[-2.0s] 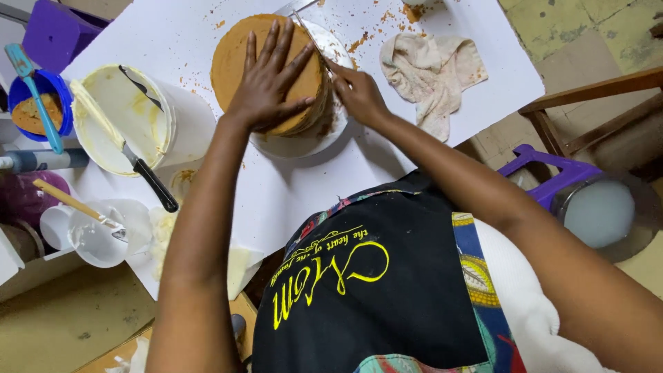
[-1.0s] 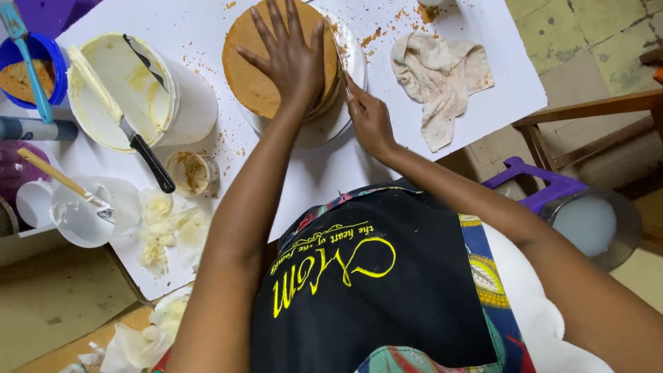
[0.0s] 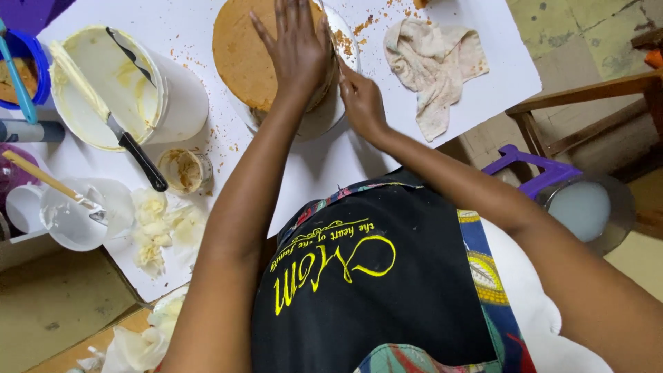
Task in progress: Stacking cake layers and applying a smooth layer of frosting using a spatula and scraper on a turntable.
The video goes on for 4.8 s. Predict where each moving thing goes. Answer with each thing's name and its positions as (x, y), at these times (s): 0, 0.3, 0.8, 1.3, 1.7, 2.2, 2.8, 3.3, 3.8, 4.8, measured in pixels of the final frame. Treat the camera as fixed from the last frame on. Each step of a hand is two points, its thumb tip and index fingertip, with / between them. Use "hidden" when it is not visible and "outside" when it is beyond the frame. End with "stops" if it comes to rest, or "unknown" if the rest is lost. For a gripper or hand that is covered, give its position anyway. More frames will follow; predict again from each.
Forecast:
flat metal hand grater: (334, 46) (337, 53) (332, 46) (339, 66) (343, 80) (337, 54) (332, 44) (333, 31) (333, 47) (339, 78)
left hand: (326, 17)/outside (329, 24)/outside (335, 44)/(319, 3) (337, 52)/(328, 3) (325, 13)/outside (322, 13)/outside (317, 22)/outside (325, 40)/outside (318, 25)/outside (296, 8)/outside
right hand: (344, 76)/(341, 54) (350, 85)/(345, 63) (341, 61)/(336, 46) (345, 91)/(342, 71) (349, 113)/(347, 92) (346, 72)/(342, 53) (341, 65)/(337, 48) (343, 40)/(334, 27) (343, 75)/(340, 55) (343, 109)/(342, 82)

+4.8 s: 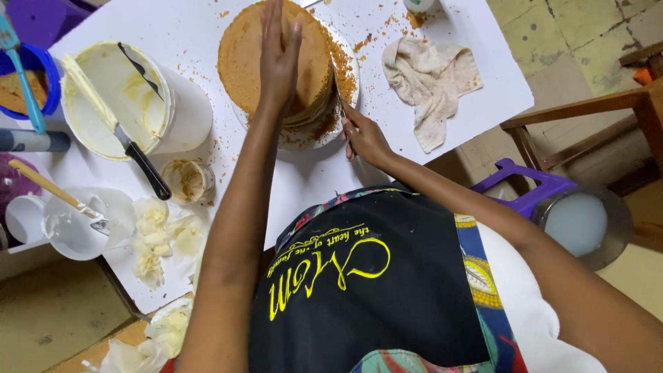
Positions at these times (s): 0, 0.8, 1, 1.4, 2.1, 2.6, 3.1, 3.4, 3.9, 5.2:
flat metal hand grater: (338, 91) (331, 111) (334, 109) (348, 93) (335, 67) (340, 82) (331, 54) (337, 70) (323, 45) (330, 50)
stained off-white cloth: (431, 81) (442, 76) (446, 78) (449, 86) stops
left hand: (298, 26)/outside (342, 145)/(340, 143) (349, 145)/(342, 141) (341, 157)/(344, 146) (300, 99)/(305, 96) (324, 69)/(307, 29) (326, 78)/(314, 30) (316, 43)/(275, 18) (326, 91)/(327, 40) (335, 89)/(324, 35)
right hand: (342, 120)/(341, 95) (431, 113)/(425, 100) (412, 106)/(408, 103) (362, 127)/(355, 115) (338, 73)/(335, 60) (347, 121)/(347, 98) (335, 52)/(324, 45) (350, 107)/(346, 89) (332, 45)/(322, 41) (343, 67)/(333, 50)

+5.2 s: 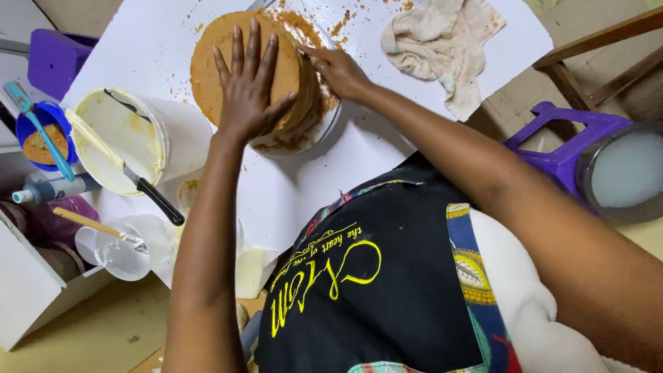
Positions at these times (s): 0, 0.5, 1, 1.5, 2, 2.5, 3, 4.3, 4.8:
round layered cake on white turntable: (253, 76) (253, 80) (254, 80) (246, 87) (245, 92) (246, 92) stops
flat metal hand grater: (294, 44) (305, 62) (301, 57) (295, 52) (308, 69) (309, 72) (312, 86) (313, 77) (310, 71)
left hand: (298, 90)/(275, 34) (283, 38)/(230, 20) (287, 54)/(253, 19) (289, 70)/(263, 29) (297, 68)/(272, 28) (289, 54)/(259, 26) (289, 64)/(269, 34) (288, 64)/(268, 35) (295, 65)/(275, 31)
right hand: (312, 58)/(298, 41) (327, 94)/(321, 75) (319, 79)/(311, 63) (311, 65)/(302, 52) (314, 78)/(308, 62) (320, 88)/(314, 70) (320, 114)/(319, 91) (323, 101)/(317, 82) (317, 80)/(311, 64)

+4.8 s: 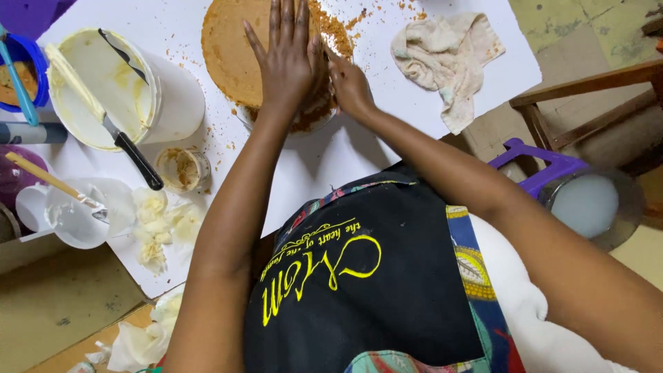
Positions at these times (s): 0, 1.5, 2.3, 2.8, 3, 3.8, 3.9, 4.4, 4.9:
flat metal hand grater: (325, 50) (323, 37) (329, 64) (321, 38) (331, 57) (326, 54) (332, 73) (330, 57) (332, 55)
left hand: (318, 36)/outside (318, 27)/outside outside (293, 14)/outside (290, 13)/outside (308, 35)/outside (306, 23)/outside (319, 36)/outside (306, 34)/outside
right hand: (331, 60)/(327, 44) (334, 57)/(328, 38) (339, 91)/(337, 69) (338, 76)/(335, 57) (344, 82)/(340, 63) (338, 84)/(333, 61) (342, 97)/(340, 78) (336, 75)/(334, 55) (340, 70)/(337, 53)

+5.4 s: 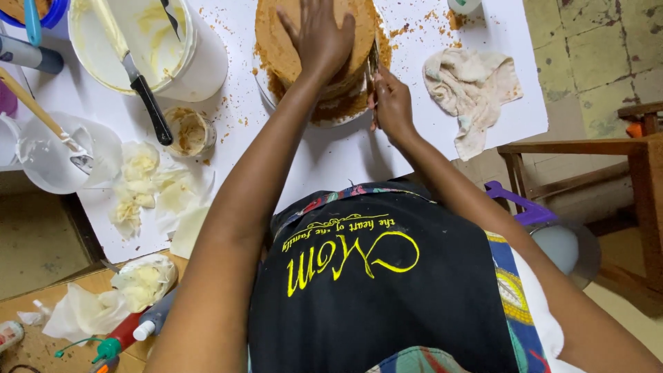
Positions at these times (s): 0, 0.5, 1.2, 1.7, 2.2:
round layered cake on white turntable: (315, 41) (313, 41) (297, 41) stops
flat metal hand grater: (373, 64) (375, 75) (263, 134) (216, 135) (212, 129)
small plastic cup with brown residue: (189, 132) (189, 132) (185, 134) (229, 145) (232, 135)
left hand: (351, 13)/outside (340, 27)/outside (173, 153)/(155, 141) (211, 156)/(201, 141) (211, 155)/(198, 137)
right hand: (378, 76)/(378, 59) (390, 115)/(387, 100) (303, 142)/(296, 144) (244, 148)/(251, 166) (239, 147)/(241, 166)

